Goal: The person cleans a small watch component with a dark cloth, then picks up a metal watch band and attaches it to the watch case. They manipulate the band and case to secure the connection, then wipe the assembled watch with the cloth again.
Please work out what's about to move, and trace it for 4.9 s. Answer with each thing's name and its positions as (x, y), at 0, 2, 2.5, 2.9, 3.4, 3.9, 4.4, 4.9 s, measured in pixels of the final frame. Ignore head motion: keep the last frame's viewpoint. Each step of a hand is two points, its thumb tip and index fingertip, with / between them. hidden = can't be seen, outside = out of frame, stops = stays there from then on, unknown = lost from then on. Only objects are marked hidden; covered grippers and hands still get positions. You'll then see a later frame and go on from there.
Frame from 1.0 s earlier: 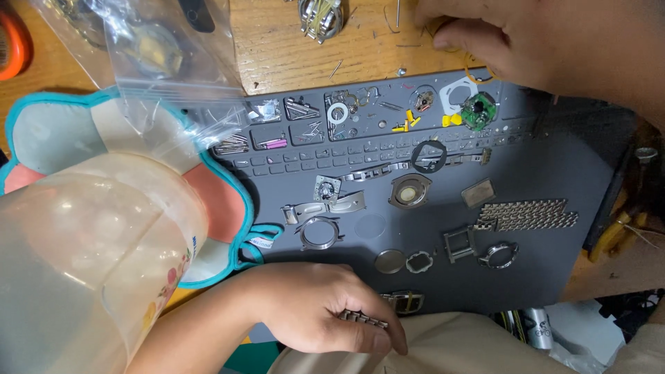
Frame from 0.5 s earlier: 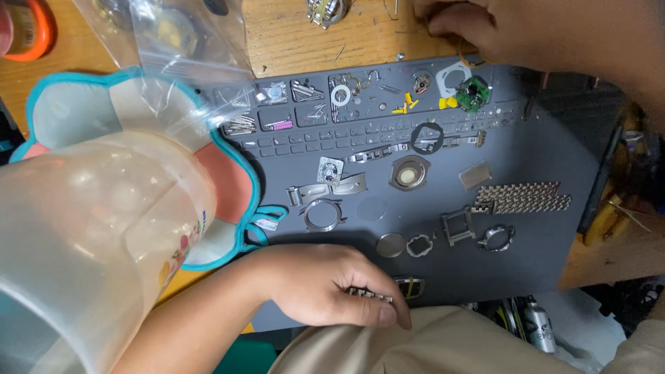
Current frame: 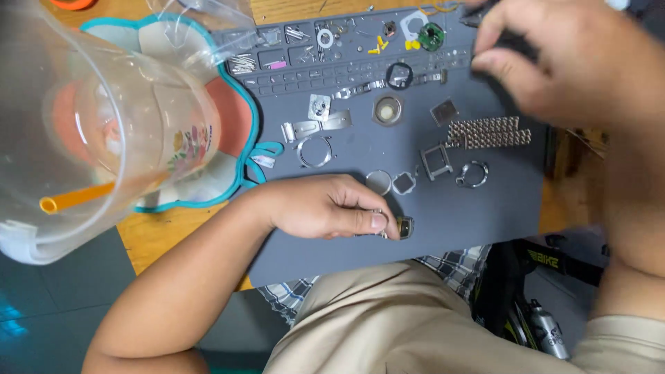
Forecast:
dark cleaning cloth: (509, 36) outside (510, 257) (521, 243) (440, 255) (477, 256) (434, 234) (420, 231)
short metal watch band half: (378, 223) (409, 265) (382, 317) (427, 325) (412, 288) (478, 210) (440, 197) (435, 191)
left hand: (382, 224)/(394, 242) (416, 298)/(450, 243) (387, 350)/(433, 290) (428, 343)/(476, 301) (423, 339)/(475, 298) (397, 215)/(433, 159) (394, 202)/(400, 208) (392, 187)/(387, 164)
right hand: (478, 54)/(486, 53) outside (622, 188)/(573, 191) (490, 338)/(467, 307) (424, 259)/(404, 238) (523, 203)/(484, 219) (472, 177)/(454, 201) (450, 183)/(433, 193)

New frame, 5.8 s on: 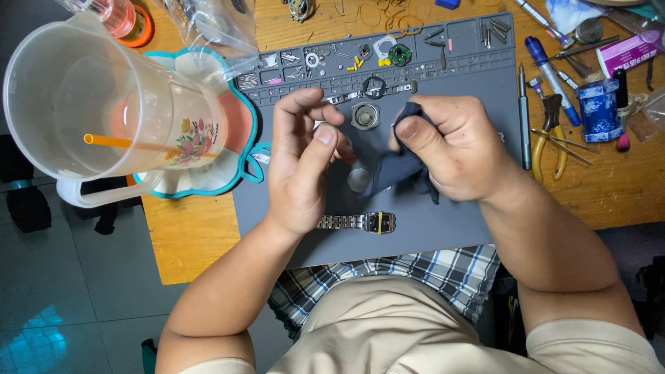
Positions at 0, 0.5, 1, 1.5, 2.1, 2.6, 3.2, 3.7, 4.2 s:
dark cleaning cloth: (400, 166) (401, 179) (379, 174) (379, 152) (377, 156) (373, 183) (389, 175) (392, 168) (383, 168)
short metal watch band half: (403, 115) (394, 138) (370, 136) (364, 135) (359, 129) (352, 130) hidden hidden hidden
left hand: (327, 132)/(319, 99) (341, 139)/(346, 118) (359, 154)/(358, 126) (353, 140)/(336, 115) (358, 140)/(341, 105) (337, 134)/(313, 113) (363, 158)/(356, 118) (342, 153)/(340, 126) (339, 152)/(339, 126)
right hand: (397, 123)/(398, 141) (405, 130)/(401, 164) (378, 146)/(382, 153) (373, 150)/(364, 143) (372, 144)/(373, 148) (369, 151)/(365, 164) (377, 129)/(367, 147) (398, 121)/(390, 150) (380, 149)/(389, 138)

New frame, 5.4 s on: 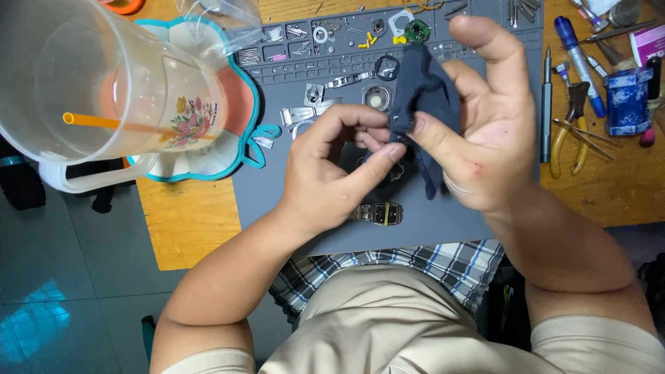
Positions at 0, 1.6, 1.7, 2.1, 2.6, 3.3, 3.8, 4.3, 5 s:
short metal watch band half: (398, 123) (425, 147) (431, 145) (437, 126) (428, 132) (389, 152) (386, 158) (407, 143) (406, 164)
black-dial watch with yellow stripe: (381, 213) (381, 213) (381, 213) (381, 213) (384, 228) (369, 162) (352, 161) (367, 175) (362, 201)
left hand: (399, 152)/(385, 124) (410, 150)/(399, 139) (413, 151)/(400, 140) (413, 179)/(396, 164) (385, 217)/(378, 217) (373, 146)/(367, 139) (368, 145)/(370, 137) (380, 164)/(373, 147) (372, 161)/(387, 179)

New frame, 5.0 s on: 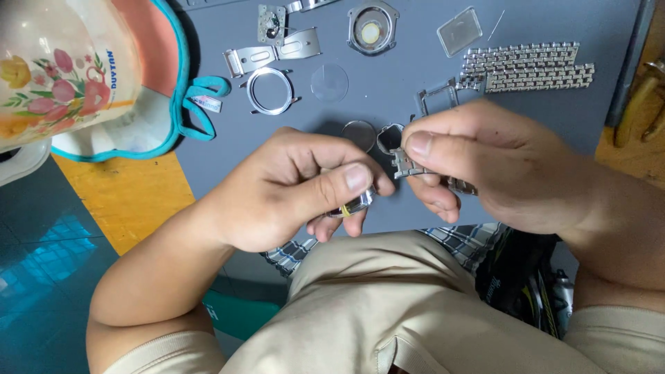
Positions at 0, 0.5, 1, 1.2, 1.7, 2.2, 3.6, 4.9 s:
short metal watch band half: (421, 167) (408, 165) (386, 184) (383, 180) (379, 175) (372, 173) (425, 169) (430, 172)
black-dial watch with yellow stripe: (350, 206) (350, 189) (356, 192) (230, 137) (229, 137) (360, 176) (235, 139) (240, 140)
thin metal pin: (497, 25) (497, 25) (497, 25) (497, 25) (497, 25) (497, 25) hidden (463, 125)
left hand: (364, 174)/(388, 193) (369, 151)/(368, 193) (356, 196)/(364, 183) (358, 181)/(360, 168) (345, 168)/(360, 155) (359, 174)/(360, 156) (383, 173)/(370, 171) (388, 177)/(379, 169)
right hand: (410, 143)/(444, 194) (400, 144)/(435, 195) (384, 195)/(406, 181) (374, 191)/(394, 161) (369, 174)/(383, 154) (385, 167)/(377, 154) (514, 15)/(525, 15) (478, 112)/(507, 100)

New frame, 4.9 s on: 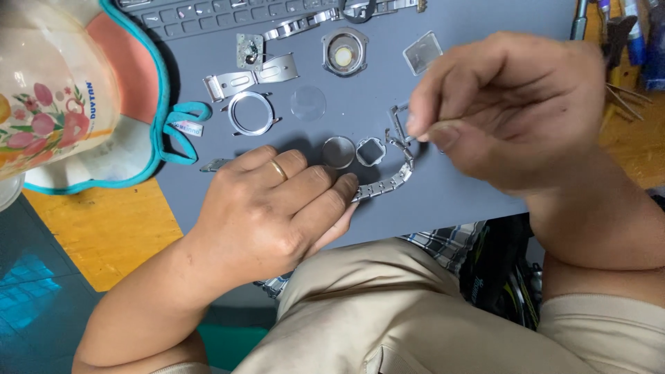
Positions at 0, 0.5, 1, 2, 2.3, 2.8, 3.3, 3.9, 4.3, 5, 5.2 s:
short metal watch band half: (393, 182) (392, 182) (383, 183) (344, 179) (338, 178) (359, 113) (351, 108) (343, 120) (344, 122) (338, 199) (331, 202)
black-dial watch with yellow stripe: (214, 166) (216, 167) (214, 169) (195, 164) (192, 165) (191, 164) (198, 161) (315, 201) (309, 201) (312, 207) (305, 208)
thin metal pin: (418, 137) (419, 130) (402, 149) (344, 173) hidden hidden hidden hidden hidden hidden hidden
left hand: (356, 189)/(347, 182) (355, 188)/(349, 182) (352, 188)/(345, 180) (333, 168)/(320, 174) (328, 165)/(316, 172) (333, 169)/(304, 185) (333, 179)/(305, 189) (332, 188)/(303, 198) (328, 191)/(309, 198) (336, 210)/(311, 214) (331, 212)/(317, 218)
right hand: (426, 126)/(450, 114) (423, 140)/(436, 120) (417, 157)/(440, 133) (350, 173)/(349, 191) (343, 175)/(337, 184) (344, 156)/(334, 173) (352, 178)/(324, 171) (348, 173)/(318, 172) (346, 178)/(323, 167) (348, 197)/(345, 185) (339, 200)/(342, 190)

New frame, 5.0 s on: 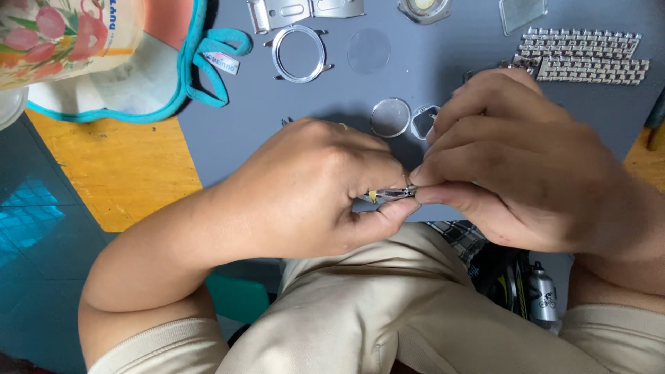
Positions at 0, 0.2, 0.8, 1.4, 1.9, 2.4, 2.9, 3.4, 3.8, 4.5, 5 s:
short metal watch band half: (414, 190) (411, 193) (422, 184) (426, 102) (434, 98) (442, 95) (449, 92) (451, 101) (438, 170) (463, 222) (481, 188)
black-dial watch with yellow stripe: (382, 194) (379, 195) (380, 190) (380, 191) (393, 182) (383, 186) (391, 184) (391, 185) (407, 175) (427, 193) (461, 153)
left hand: (415, 203)/(377, 202) (415, 206)/(387, 208) (411, 196)/(385, 197) (405, 188)/(378, 190) (404, 179)/(382, 182) (408, 183)/(382, 182) (414, 185)/(395, 175) (417, 190)/(402, 181) (424, 198)/(408, 162) (443, 236)/(480, 169) (436, 217)/(415, 175)
right hand: (423, 189)/(424, 174) (420, 192)/(424, 181) (404, 196)/(421, 170) (399, 178)/(414, 168) (416, 170)/(420, 167) (408, 170)/(413, 163) (423, 166)/(430, 160) (424, 169)/(427, 159) (454, 169)/(466, 148) (475, 191)/(474, 192) (501, 154)/(493, 159)

